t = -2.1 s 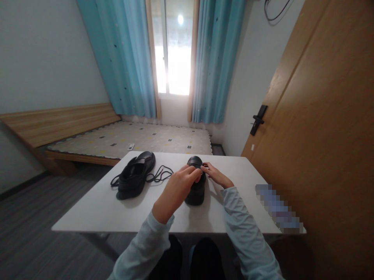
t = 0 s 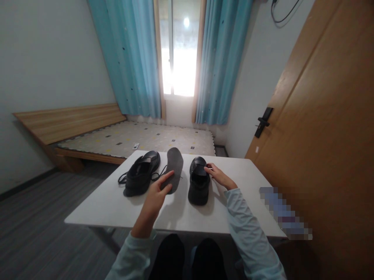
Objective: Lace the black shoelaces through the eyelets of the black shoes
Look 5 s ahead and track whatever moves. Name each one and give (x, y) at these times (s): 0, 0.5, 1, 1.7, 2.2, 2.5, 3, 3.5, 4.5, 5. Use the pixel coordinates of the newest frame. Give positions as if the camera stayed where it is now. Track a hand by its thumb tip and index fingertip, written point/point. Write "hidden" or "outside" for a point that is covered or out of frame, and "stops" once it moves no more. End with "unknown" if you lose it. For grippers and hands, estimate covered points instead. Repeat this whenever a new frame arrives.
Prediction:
black shoe without laces: (199, 181) (199, 181) (199, 181) (199, 181) (200, 177) (200, 177) (191, 174) (173, 172) (167, 171) (170, 171)
dark gray insole: (173, 170) (164, 174) (165, 173) (167, 175) stops
left hand: (173, 184)/(173, 172) (164, 186)/(164, 176) (163, 186)/(163, 178) (203, 188)/(203, 176) (205, 196)/(208, 180) (204, 195)/(207, 180) (192, 189)/(197, 178) (173, 184)/(177, 176) (161, 182)/(165, 173) (168, 181)/(168, 173)

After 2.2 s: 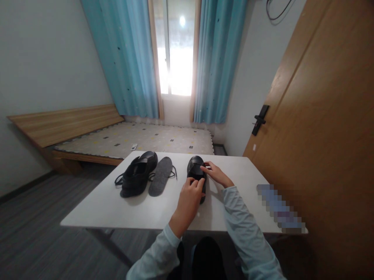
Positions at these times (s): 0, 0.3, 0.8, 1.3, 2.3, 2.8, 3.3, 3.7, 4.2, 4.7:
black shoe without laces: (196, 177) (196, 176) (186, 173) (167, 172) (161, 171) (162, 171) (162, 171) (162, 171) (162, 171) (166, 170)
left hand: (201, 195)/(204, 179) (200, 194)/(203, 179) (188, 188)/(192, 177) (169, 184)/(173, 176) (157, 183)/(161, 174) (164, 182)/(164, 173) (198, 188)/(203, 186) (198, 190)/(201, 190) (169, 179)/(170, 168) (163, 182)/(163, 174)
right hand: (200, 167)/(202, 165) (202, 166)/(202, 164) (203, 166)/(204, 166) (204, 168)/(204, 167) (205, 168)/(205, 167) (205, 168)/(204, 168) (203, 169)/(203, 170) (202, 176)/(200, 178) stops

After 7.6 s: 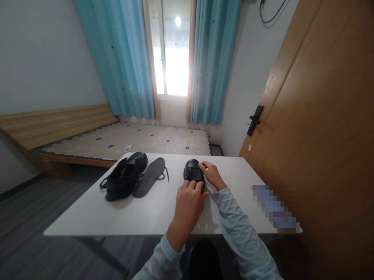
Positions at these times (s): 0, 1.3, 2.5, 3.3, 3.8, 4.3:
black shoe without laces: (194, 178) (193, 186) stops
dark gray insole: (150, 177) (161, 162) (195, 172) (194, 196) (195, 207) (201, 209)
left hand: (206, 192)/(203, 184) (159, 166)/(160, 162) (207, 185)/(208, 186) (194, 164)/(199, 153) (193, 169)/(198, 164) (186, 170)/(192, 169)
right hand: (199, 164)/(198, 168) (198, 164)/(198, 168) (207, 159)/(208, 156) (198, 169)/(196, 161) (192, 179)/(190, 171) (195, 171)/(194, 167)

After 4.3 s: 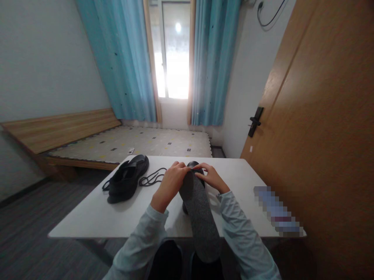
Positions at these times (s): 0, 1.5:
black shoe without laces: (187, 201) (195, 176)
dark gray insole: (200, 212) (199, 221)
left hand: (185, 173)/(191, 172) (197, 184)/(199, 183)

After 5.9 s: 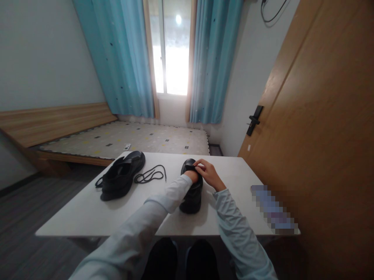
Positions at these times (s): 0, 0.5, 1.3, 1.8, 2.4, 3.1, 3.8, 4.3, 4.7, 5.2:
right hand: (196, 168)/(194, 167) (196, 168)/(194, 166) (196, 167)/(194, 166) (197, 168)/(194, 167) (197, 175)/(191, 175) (190, 175)/(190, 167) (193, 172)/(185, 170) (194, 173)/(187, 172) (194, 173)/(187, 172) (192, 171)/(186, 166)

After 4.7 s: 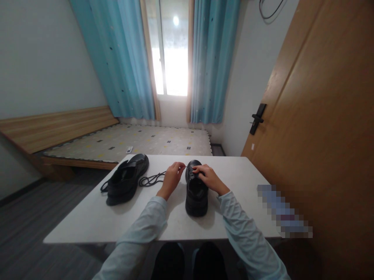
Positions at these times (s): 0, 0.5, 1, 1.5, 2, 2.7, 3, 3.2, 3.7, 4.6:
black shoelace: (153, 180) (153, 179) (153, 179) (154, 180) (155, 180) (156, 180) (157, 180) (159, 180) (174, 181) (173, 178)
left hand: (184, 168)/(185, 168) (185, 169)/(185, 170) (186, 169)/(187, 170) (187, 169)/(188, 167) (188, 169)/(190, 168) (190, 170)/(194, 166) (188, 169)/(193, 166) (189, 169)/(193, 166) (195, 163)/(195, 165) (200, 164)/(202, 163)
right hand: (200, 174)/(193, 174) (198, 173)/(191, 168) (195, 171)/(190, 168) (194, 170)/(189, 167) (194, 170)/(191, 170) (195, 168)/(193, 170) (196, 167)/(194, 170) (200, 165)/(198, 167) (218, 154)/(217, 156) (204, 167)/(205, 164)

